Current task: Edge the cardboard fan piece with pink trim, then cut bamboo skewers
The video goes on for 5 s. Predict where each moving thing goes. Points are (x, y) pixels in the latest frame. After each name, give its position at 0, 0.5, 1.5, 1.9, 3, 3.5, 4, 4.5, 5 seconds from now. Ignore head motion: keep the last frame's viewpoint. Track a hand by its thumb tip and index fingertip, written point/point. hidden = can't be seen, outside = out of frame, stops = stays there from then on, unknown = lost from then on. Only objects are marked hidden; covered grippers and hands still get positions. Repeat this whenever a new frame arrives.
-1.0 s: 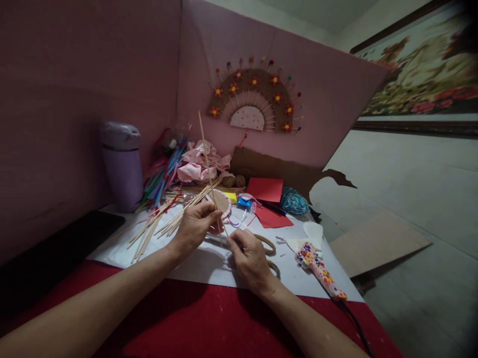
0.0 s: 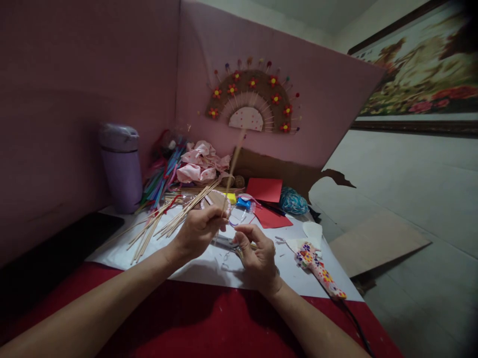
long bamboo skewer: (231, 179) (218, 181) (228, 185) (233, 188) (254, 183) (277, 181) (251, 184) stops
short bamboo stick: (235, 227) (229, 237) (263, 211) (265, 216) (272, 225) stops
short bamboo measuring stick: hidden hidden hidden hidden hidden (169, 187) (220, 211) (226, 216) (229, 220)
right hand: (239, 234)/(235, 232) (227, 242)/(228, 247) (265, 220)/(263, 222) (279, 223)/(272, 224) (228, 242)/(224, 249) (229, 240)/(226, 246) (225, 244)/(219, 250) (226, 246)/(220, 251) (223, 246)/(220, 254)

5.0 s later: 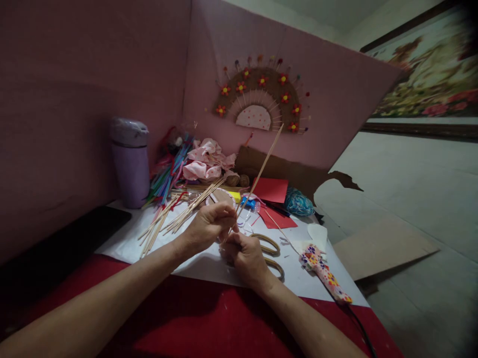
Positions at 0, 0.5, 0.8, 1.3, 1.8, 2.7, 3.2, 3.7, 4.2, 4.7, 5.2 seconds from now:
brass-handled scissors: (265, 251) (265, 251) (265, 251) (265, 251) (251, 249) (273, 229) (280, 215) (258, 226) (255, 228) stops
long bamboo skewer: (255, 184) (242, 181) (245, 185) (246, 185) (240, 184) (240, 181) (245, 182) (217, 225) stops
short bamboo measuring stick: (235, 219) (230, 217) (233, 217) (233, 218) (230, 220) (231, 219) (234, 213) (201, 244) (195, 242) stops
left hand: (241, 221)/(235, 222) (240, 204)/(244, 208) (246, 205)/(251, 208) (249, 206)/(242, 217) (242, 203)/(239, 215) (245, 196)/(241, 204) (248, 197)/(241, 207) (236, 210)/(233, 223) (232, 212)/(230, 225) stops
right hand: (229, 244)/(225, 253) (228, 246)/(223, 252) (229, 247)/(223, 252) (229, 248)/(222, 252) (252, 248)/(254, 244) (263, 236)/(268, 222) (281, 220)/(266, 215) (259, 247)/(248, 234) (257, 248)/(247, 236) (257, 249)/(245, 235) (246, 253)/(247, 238)

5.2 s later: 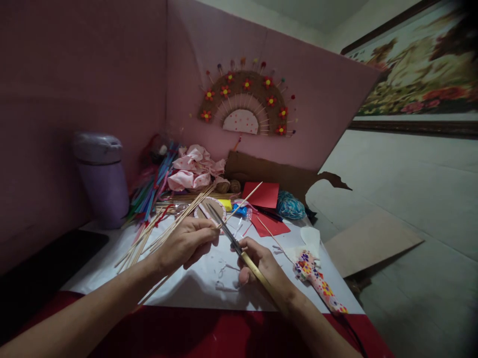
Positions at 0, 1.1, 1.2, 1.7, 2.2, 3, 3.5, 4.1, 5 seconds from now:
brass-handled scissors: (240, 253) (241, 253) (241, 253) (239, 252) (240, 251) (240, 253) (239, 260) (233, 271) (233, 271)
long bamboo skewer: (202, 244) (198, 251) (198, 250) (201, 239) (200, 240) (197, 246) (194, 224) (216, 242) (198, 254)
short bamboo measuring stick: (178, 271) (177, 275) (176, 276) (176, 273) (175, 271) (171, 276) (171, 261) (180, 257) (165, 260)
left hand: (219, 230)/(216, 245) (220, 226)/(216, 240) (220, 229)/(214, 239) (218, 228)/(211, 242) (217, 223)/(214, 237) (214, 230)/(209, 236) (207, 207)/(205, 218) (225, 243)/(213, 260) (221, 251)/(212, 261)
right hand: (234, 278)/(237, 256) (227, 275)/(237, 255) (226, 276)/(236, 255) (225, 273)/(236, 256) (226, 272)/(238, 255) (227, 277)/(235, 256) (248, 268)/(242, 253) (248, 250)/(243, 242) (235, 252)/(232, 249)

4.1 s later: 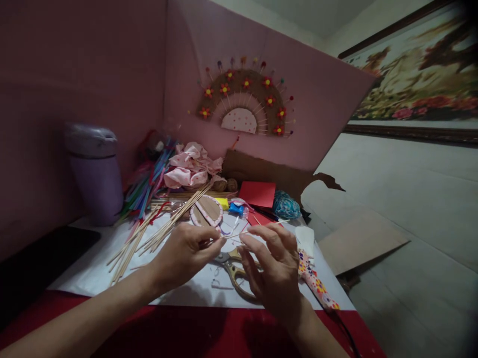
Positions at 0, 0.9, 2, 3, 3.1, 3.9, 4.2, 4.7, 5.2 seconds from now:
long bamboo skewer: (213, 240) (194, 252) (200, 272) (134, 243) hidden hidden hidden hidden hidden
short bamboo measuring stick: (176, 255) (160, 258) (195, 249) (128, 245) hidden hidden hidden hidden (184, 232)
long bamboo skewer: hidden hidden hidden hidden hidden (183, 208) (194, 215) (265, 219) (282, 214)
left hand: (222, 241)/(210, 258) (217, 249)/(209, 259) (215, 215)/(214, 229) (154, 208)/(144, 218) (164, 204)/(154, 213) (168, 213)/(166, 218) (198, 221)/(182, 228) (228, 246)/(219, 259) (189, 239)/(190, 245)
right hand: (245, 248)/(241, 240) (232, 250)/(228, 247) (247, 233)/(241, 225) (235, 246)/(230, 244) (235, 246)/(230, 244) (233, 248)/(229, 249) (230, 250)/(225, 251) (247, 236)/(242, 250) (252, 240)/(248, 253)

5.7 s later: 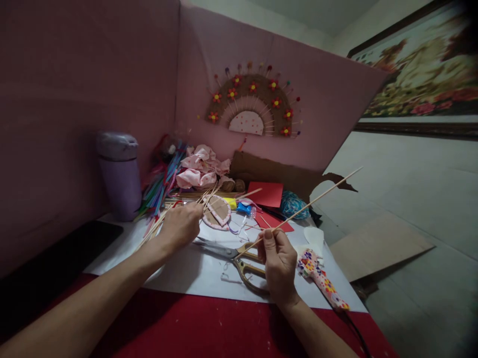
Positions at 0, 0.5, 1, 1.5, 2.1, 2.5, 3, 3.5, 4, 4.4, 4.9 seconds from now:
short bamboo measuring stick: (230, 198) (206, 214) (226, 231) (227, 233) (229, 232) (229, 233) (230, 232) (230, 231) (231, 231) (231, 229) (234, 227)
long bamboo skewer: (297, 213) (261, 208) (273, 205) (269, 205) (269, 205) (267, 203) (266, 203) (266, 202) (264, 202) (262, 201) (248, 197)
left hand: (197, 214)/(199, 218) (204, 201)/(204, 204) (232, 239)/(229, 240) (229, 240)/(230, 244) (233, 240)/(230, 246) (234, 239)/(231, 245) (234, 238)/(231, 245) (232, 236)/(231, 245) (233, 238)/(230, 247) (236, 238)/(232, 245) (234, 243)/(232, 245)
right hand: (266, 231)/(260, 241) (237, 253)/(236, 263) (236, 248)/(232, 253) (235, 247)/(231, 251) (236, 247)/(232, 252) (235, 247)/(232, 252) (236, 247)/(232, 252) (235, 246)/(232, 251) (236, 247)/(232, 252) (235, 246)/(231, 252) (229, 248)/(227, 256)

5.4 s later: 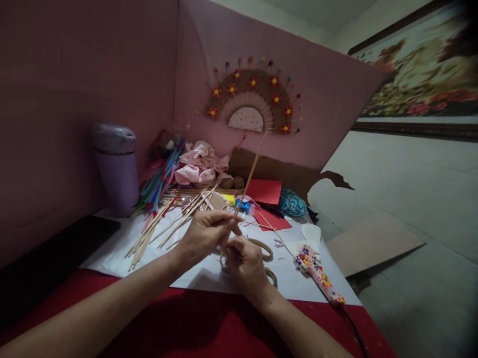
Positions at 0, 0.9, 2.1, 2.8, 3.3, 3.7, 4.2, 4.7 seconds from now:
brass-handled scissors: (260, 255) (260, 255) (264, 219) (248, 229) (248, 227) (248, 226) (248, 226) (247, 230)
short bamboo measuring stick: (233, 219) (232, 222) (225, 231) (184, 249) (183, 249) (183, 246) (183, 246) hidden
long bamboo skewer: (245, 192) (238, 201) (229, 195) (205, 225) (209, 228) stops
left hand: (241, 219)/(242, 225) (236, 222)/(237, 226) (229, 217)/(233, 223) (220, 211)/(218, 224) (222, 220)/(219, 232) stops
right hand: (227, 245)/(226, 256) (226, 247)/(224, 256) (257, 225)/(258, 217) (247, 256)/(244, 238) (245, 254)/(245, 239) (246, 253)/(244, 239) (249, 253)/(242, 238) (242, 248)/(241, 240)

